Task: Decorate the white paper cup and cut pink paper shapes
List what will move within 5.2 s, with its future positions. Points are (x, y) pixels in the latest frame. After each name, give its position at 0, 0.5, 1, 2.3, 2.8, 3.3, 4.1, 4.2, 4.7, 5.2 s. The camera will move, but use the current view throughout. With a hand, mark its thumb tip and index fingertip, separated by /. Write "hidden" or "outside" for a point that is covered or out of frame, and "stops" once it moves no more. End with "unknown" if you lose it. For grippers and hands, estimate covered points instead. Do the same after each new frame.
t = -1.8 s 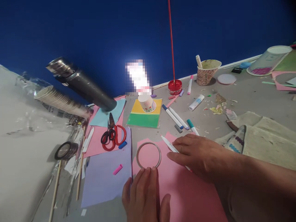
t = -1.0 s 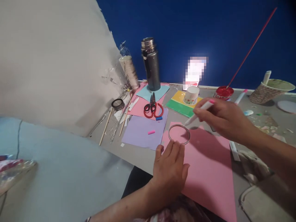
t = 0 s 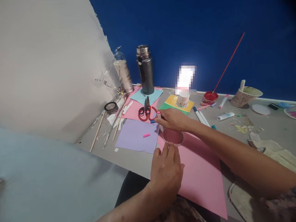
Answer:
metal bangle ring: (173, 136) (173, 136) (173, 136) (173, 136) (173, 136) (173, 136) (173, 134) (171, 132) (132, 126) (133, 126)
white marker with pink end: (160, 121) (187, 120) (192, 148) (218, 142) (158, 134) (165, 118) (219, 128) (224, 126) (225, 124) (216, 129)
pink marker cap: (146, 135) (146, 135) (146, 135) (146, 135) (146, 135) (146, 135) (146, 135) (146, 135) (146, 135) (160, 135)
left hand: (182, 162)/(176, 147) (179, 160)/(177, 147) (168, 151)/(176, 132) (176, 157)/(181, 144) (182, 170)/(182, 160) (187, 170)/(182, 156) (168, 143)/(171, 143) (164, 137)/(165, 138) (134, 132)/(135, 131) (161, 135)/(160, 137)
right hand: (155, 119)/(162, 122) (184, 118)/(187, 123) (190, 149)/(189, 149) (208, 143)/(208, 147) (153, 137)/(162, 139) (160, 115)/(167, 118) (228, 123)/(225, 130) (238, 120)/(232, 126) (243, 119)/(235, 122) (232, 128)/(223, 129)

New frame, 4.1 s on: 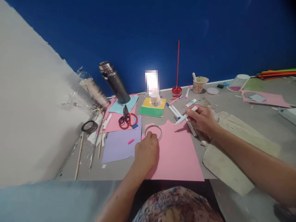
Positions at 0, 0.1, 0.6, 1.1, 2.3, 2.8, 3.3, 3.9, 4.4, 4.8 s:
metal bangle ring: (153, 133) (150, 132) (113, 139) stops
white marker with pink end: (186, 115) (190, 112) (190, 110) (184, 116) (172, 98) stops
pink marker cap: (131, 141) (131, 141) (131, 141) (141, 137) (184, 96) stops
black-handled scissors: (124, 118) (124, 118) (124, 118) (124, 118) (124, 118) (125, 116) (114, 112) (175, 125) (174, 129) (191, 108)
left hand: (151, 142)/(154, 141) (145, 138)/(148, 138) (117, 143)/(119, 142) (141, 137)/(142, 139) (132, 140)/(133, 142) (125, 117)/(119, 117) (116, 114)/(114, 112) (182, 129)/(172, 118) (184, 134)/(170, 118) unknown
right hand: (185, 109)/(187, 115) (191, 105)/(191, 111) (194, 103)/(193, 107) (188, 112)/(185, 115) (190, 113)/(187, 112) (190, 111)/(189, 115) (188, 112)/(185, 117) (189, 118)/(181, 129) (181, 139)/(179, 134) (193, 111)/(187, 116)

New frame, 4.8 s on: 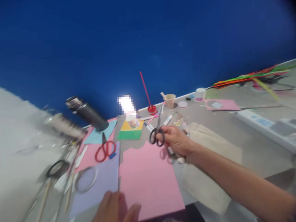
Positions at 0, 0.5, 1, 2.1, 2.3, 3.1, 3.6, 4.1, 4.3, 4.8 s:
black-handled scissors: (158, 131) (158, 128) (162, 124) (163, 128) (163, 125) (161, 126) (158, 132) (153, 141) (154, 144) (154, 145)
large pink paper with scalloped edge: (148, 179) (148, 179) (154, 180) (127, 172) (129, 167) (143, 161) (136, 161) (140, 172) (139, 174) (141, 170)
right hand: (153, 138)/(154, 140) (154, 137)/(157, 136) (160, 124)/(160, 129) (157, 136)/(158, 129) (156, 137)/(160, 130) (154, 136)/(159, 132) (152, 142)/(153, 136) (149, 155)/(155, 149) (150, 156)/(156, 151) unknown

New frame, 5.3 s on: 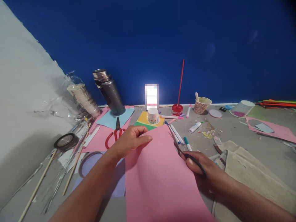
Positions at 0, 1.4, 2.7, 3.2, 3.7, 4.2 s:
black-handled scissors: (185, 155) hidden (180, 159) (179, 160) (179, 161) (181, 162)
large pink paper with scalloped edge: (161, 179) (154, 173) (146, 177) (142, 180) (140, 182) (138, 186)
left hand: (153, 137)/(141, 141) (150, 138)/(137, 142) (148, 139)/(138, 143) (146, 139)/(136, 144) (146, 140)/(136, 145) (145, 142)/(136, 147)

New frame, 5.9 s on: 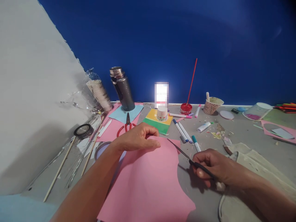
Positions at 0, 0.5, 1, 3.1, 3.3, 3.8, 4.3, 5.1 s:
black-handled scissors: (191, 160) (192, 162) (192, 162) (185, 158) (180, 166) (181, 169) stops
large pink paper with scalloped edge: (148, 183) (149, 186) (148, 187) hidden (144, 163) (141, 164) (141, 164) (138, 165)
right hand: (190, 173)/(201, 176) (192, 174)/(203, 178) (192, 174)/(203, 178) (182, 163)/(180, 176) (181, 174)/(182, 186) (183, 177)/(186, 190) (180, 179)/(186, 190) (180, 182)/(189, 192)

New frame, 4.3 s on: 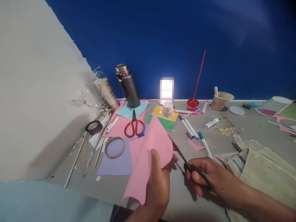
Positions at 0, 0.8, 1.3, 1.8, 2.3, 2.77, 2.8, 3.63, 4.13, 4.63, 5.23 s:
black-handled scissors: (187, 164) (187, 165) (188, 166) (188, 167) (189, 167) (189, 167) (189, 167) (189, 168) (188, 170) stops
large pink paper with scalloped edge: (148, 158) (145, 159) (142, 162) (136, 161) (134, 160) (134, 160) (134, 160) (132, 157) (133, 153) stops
left hand: (154, 148)/(168, 153) (152, 148)/(170, 157) (155, 150)/(172, 158) (155, 150)/(172, 156) (155, 150)/(173, 156) (156, 152)/(174, 156) (156, 152)/(173, 157) (155, 155)/(173, 159) (151, 163)/(153, 159) (156, 163)/(157, 163) (153, 164)/(155, 157)
right hand: (187, 172)/(192, 183) (187, 176)/(195, 186) (190, 177)/(194, 185) (190, 179)/(196, 187) (193, 180)/(197, 189) (189, 179)/(196, 188) (188, 179)/(196, 188) (189, 181)/(197, 190) (189, 184)/(197, 191) (188, 183)/(197, 192) (189, 187)/(198, 193)

